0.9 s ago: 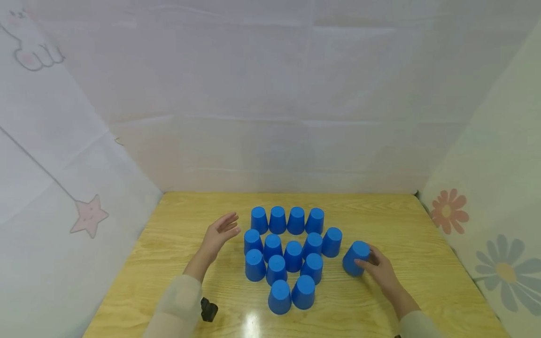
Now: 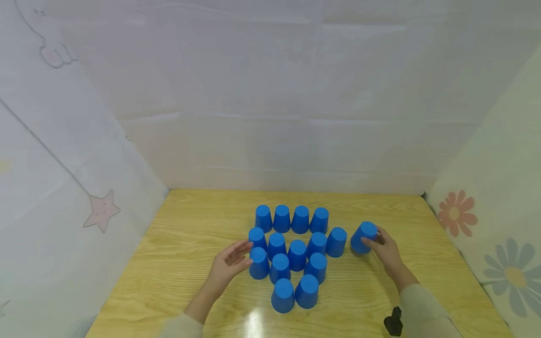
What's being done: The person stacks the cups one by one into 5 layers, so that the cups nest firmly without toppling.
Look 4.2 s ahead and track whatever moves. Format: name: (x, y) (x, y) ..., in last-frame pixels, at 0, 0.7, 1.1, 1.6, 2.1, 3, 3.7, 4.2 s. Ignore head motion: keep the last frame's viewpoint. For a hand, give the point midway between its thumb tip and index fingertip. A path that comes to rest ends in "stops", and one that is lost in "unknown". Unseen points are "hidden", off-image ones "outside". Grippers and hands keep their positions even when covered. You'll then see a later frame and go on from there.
blue plastic cup: (364, 238) (358, 233) (355, 230) (347, 226) (342, 223) stops
left hand: (243, 251) (260, 278) (269, 286) (275, 287) (279, 289) (280, 291) (277, 291) (271, 287)

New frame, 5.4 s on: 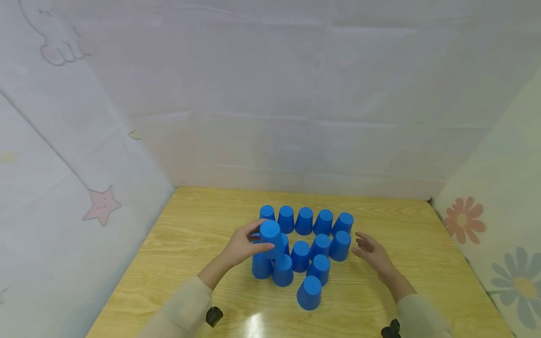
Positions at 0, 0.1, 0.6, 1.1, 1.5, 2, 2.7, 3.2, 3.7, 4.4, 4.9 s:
blue plastic cup: (271, 239) (270, 231) (272, 212) (278, 202) (283, 198) (289, 199) (294, 202) stops
left hand: (265, 233) (264, 225) (266, 204) (273, 195) (278, 192) (283, 192) (289, 195) (290, 195) (289, 196) (279, 197) (267, 209)
right hand: (348, 241) (346, 244) (338, 264) (331, 276) (322, 284) (313, 289) (305, 291) stops

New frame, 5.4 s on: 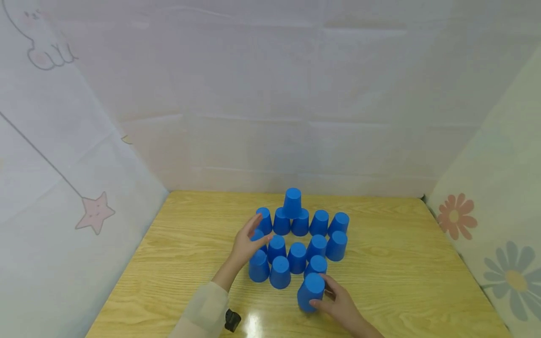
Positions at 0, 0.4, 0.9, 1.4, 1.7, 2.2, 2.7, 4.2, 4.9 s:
blue plastic cup: (311, 293) (317, 288) (321, 270) (325, 251) (328, 234) (330, 222) (325, 216) (316, 205) (315, 204)
left hand: (259, 224) (252, 238) (248, 251) (250, 255) (252, 256) (252, 259) (252, 262) (248, 264) (246, 258)

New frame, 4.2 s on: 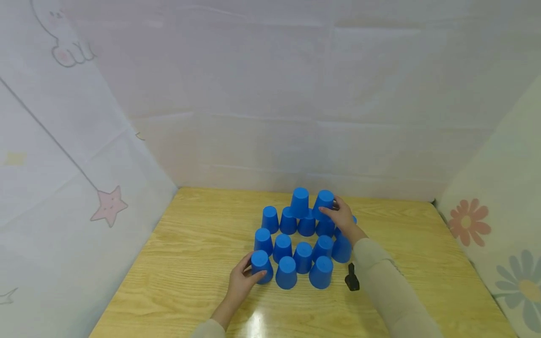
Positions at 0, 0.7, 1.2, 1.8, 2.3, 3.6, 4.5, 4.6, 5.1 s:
blue plastic cup: (261, 267) (258, 261) (260, 251) (264, 241) (264, 234) (275, 205) (276, 201) stops
left hand: (254, 261) (252, 254) (253, 243) (257, 235) (258, 226) (269, 198) (270, 195) stops
right hand: (318, 201) (318, 203) (323, 209) (327, 218) (328, 239) (320, 265) stops

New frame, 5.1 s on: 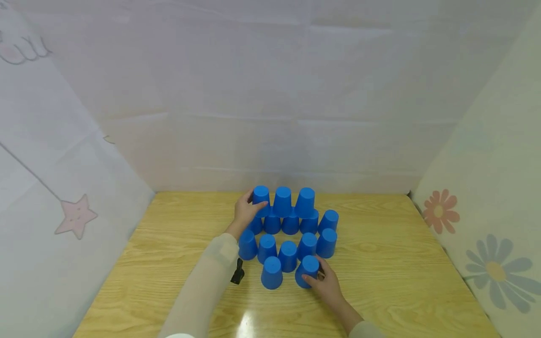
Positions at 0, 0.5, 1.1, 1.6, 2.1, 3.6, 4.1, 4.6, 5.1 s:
blue plastic cup: (308, 271) (309, 272) (314, 270) (321, 271) (331, 265) (338, 224) (335, 214) (332, 208) (330, 206)
left hand: (255, 194) (256, 195) (252, 197) (245, 202) (237, 207) (255, 258) (263, 262) (267, 264) (268, 267)
right hand: (301, 264) (301, 264) (307, 262) (315, 263) (324, 259) (332, 218) (329, 207) (325, 202) (323, 200)

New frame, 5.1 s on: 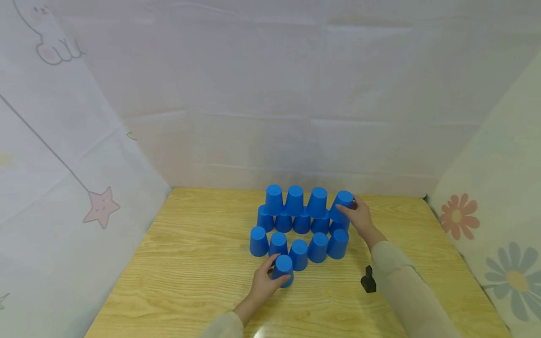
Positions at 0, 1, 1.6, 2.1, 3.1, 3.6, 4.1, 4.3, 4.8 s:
blue plastic cup: (283, 271) (284, 272) (284, 272) (283, 273) (292, 254) (294, 235) (293, 211) (295, 207) (299, 190)
left hand: (278, 264) (279, 266) (279, 266) (279, 266) (285, 247) (289, 228) (286, 204) (289, 199) (292, 181)
right hand: (335, 200) (332, 199) (336, 202) (341, 210) (343, 231) (336, 239) (332, 239) stops

